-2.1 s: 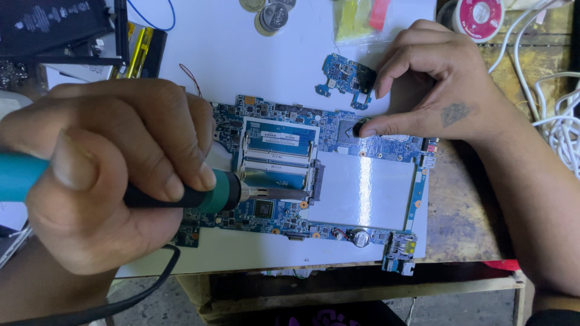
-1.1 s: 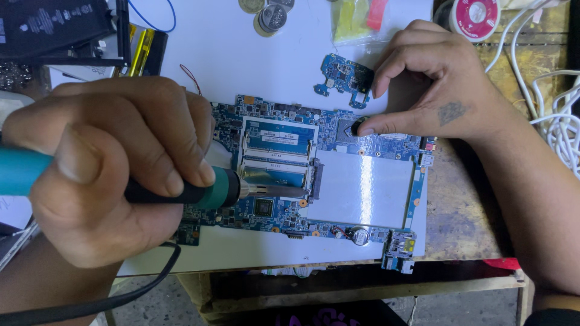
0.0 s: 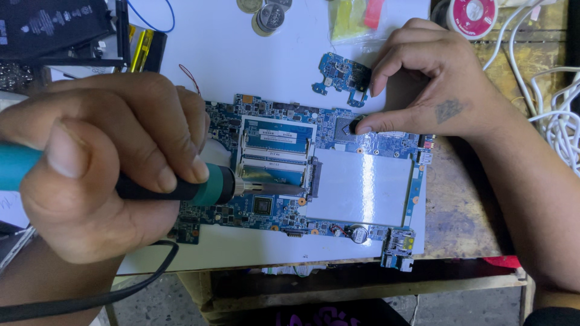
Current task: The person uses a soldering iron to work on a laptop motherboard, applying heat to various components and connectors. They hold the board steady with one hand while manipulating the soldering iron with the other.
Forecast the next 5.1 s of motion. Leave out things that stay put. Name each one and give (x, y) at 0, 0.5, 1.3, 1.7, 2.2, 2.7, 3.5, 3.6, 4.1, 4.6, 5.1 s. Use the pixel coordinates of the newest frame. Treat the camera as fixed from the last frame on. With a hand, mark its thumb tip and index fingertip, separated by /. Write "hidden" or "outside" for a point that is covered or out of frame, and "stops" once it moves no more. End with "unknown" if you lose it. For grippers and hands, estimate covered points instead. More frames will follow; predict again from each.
teal and black soldering iron: (161, 182) (164, 184) (163, 180) (163, 180) (163, 182) (159, 182) (158, 181) (156, 179) (158, 135) (145, 129) (112, 168)
left hand: (73, 142)/(155, 189) (79, 145)/(158, 191) (82, 139)/(157, 187) (83, 143)/(157, 187) (85, 142)/(154, 190) (85, 142)/(156, 185) (85, 147)/(158, 186) (84, 141)/(156, 186) (122, 93)/(165, 139) (73, 43)/(156, 104) outside/(87, 163)

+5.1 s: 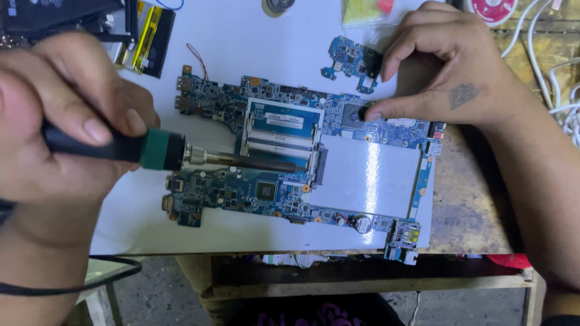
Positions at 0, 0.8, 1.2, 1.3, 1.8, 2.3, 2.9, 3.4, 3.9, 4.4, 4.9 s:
teal and black soldering iron: (118, 148) (153, 178) (153, 176) (155, 174) (154, 172) stops
left hand: (5, 87)/(94, 143) (70, 147)/(133, 177) (76, 143)/(134, 176) (78, 141)/(135, 177) (87, 135)/(141, 174) (82, 133)/(140, 174) (86, 130)/(141, 174) (86, 130)/(140, 176) (79, 129)/(138, 173) (88, 128)/(142, 171) (85, 127)/(139, 171)

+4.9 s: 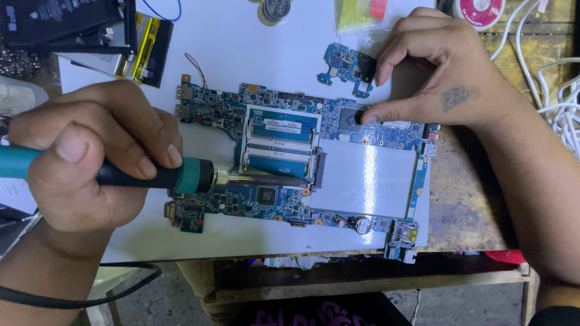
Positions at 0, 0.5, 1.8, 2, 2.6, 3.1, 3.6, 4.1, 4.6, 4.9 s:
teal and black soldering iron: (154, 174) (153, 172) (154, 173) (153, 173) (153, 172) (160, 172) (160, 180) (156, 179) (157, 179) (165, 203)
left hand: (86, 134)/(140, 176) (83, 132)/(140, 174) (89, 131)/(139, 174) (85, 131)/(138, 174) (80, 131)/(138, 175) (96, 132)/(143, 173) (98, 143)/(143, 176) (89, 138)/(137, 175) (87, 142)/(137, 178) (106, 188)/(146, 201)

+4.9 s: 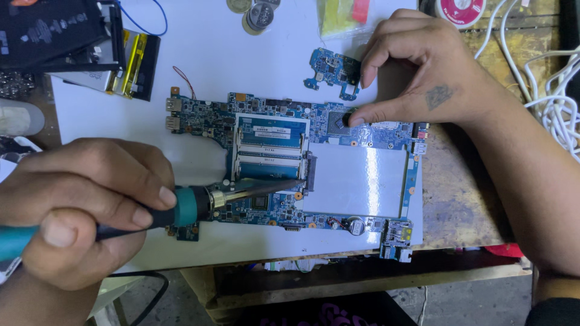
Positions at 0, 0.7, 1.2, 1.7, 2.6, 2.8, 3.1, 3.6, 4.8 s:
teal and black soldering iron: (152, 214) (154, 213) (150, 208) (152, 207) (129, 197) (84, 175) (123, 154) (131, 163) (139, 166)
left hand: (90, 202)/(134, 212) (109, 199)/(136, 213) (76, 193)/(132, 208) (87, 186)/(135, 204) (18, 167)/(97, 189) (12, 122)/(62, 154) (148, 130)/(88, 139) (149, 158)/(111, 154) (175, 160)/(122, 150)

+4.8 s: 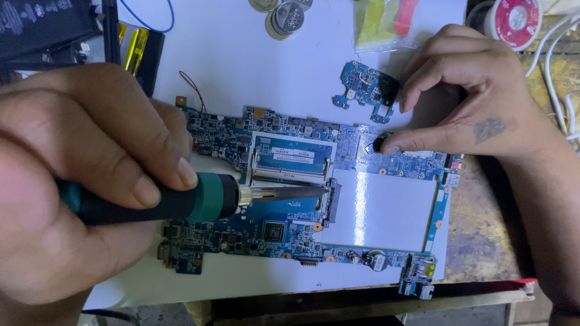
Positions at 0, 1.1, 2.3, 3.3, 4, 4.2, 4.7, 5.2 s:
teal and black soldering iron: (154, 198) (159, 202) (168, 220) (205, 280) (160, 171) (156, 154) (145, 136) (142, 113)
left hand: (194, 187)/(137, 183) (60, 143)/(141, 193) (196, 214)/(152, 211) (180, 308)/(178, 285) (45, 71)/(133, 158) (61, 54)/(136, 143) (60, 55)/(122, 134) (35, 42)/(112, 113)
right hand: (391, 147)/(411, 108) (388, 147)/(406, 107) (387, 148)/(406, 109) (388, 145)/(403, 106) (386, 142)/(406, 103) (387, 143)/(406, 103) (387, 141)/(406, 100) (391, 135)/(409, 102)

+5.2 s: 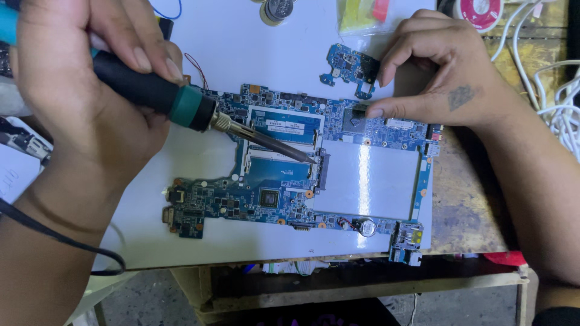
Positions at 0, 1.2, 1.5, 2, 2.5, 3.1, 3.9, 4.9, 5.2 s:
teal and black soldering iron: (150, 91) (137, 32) (145, 39) (145, 43) (142, 45) (154, 127) (141, 116) (150, 99) (170, 108)
left hand: (65, 25)/(124, 93) outside/(114, 30) outside/(118, 32) outside/(115, 30) outside/(106, 30) (44, 28)/(119, 90) outside/(106, 83) outside/(127, 80) outside/(145, 91)
right hand: (374, 117)/(387, 85) (380, 84)/(382, 65) (369, 93)/(373, 65) (358, 109)/(363, 66) (371, 141)/(359, 89) (370, 143)/(346, 96) (372, 80)/(380, 59) (365, 94)/(366, 64) (367, 96)/(366, 68)

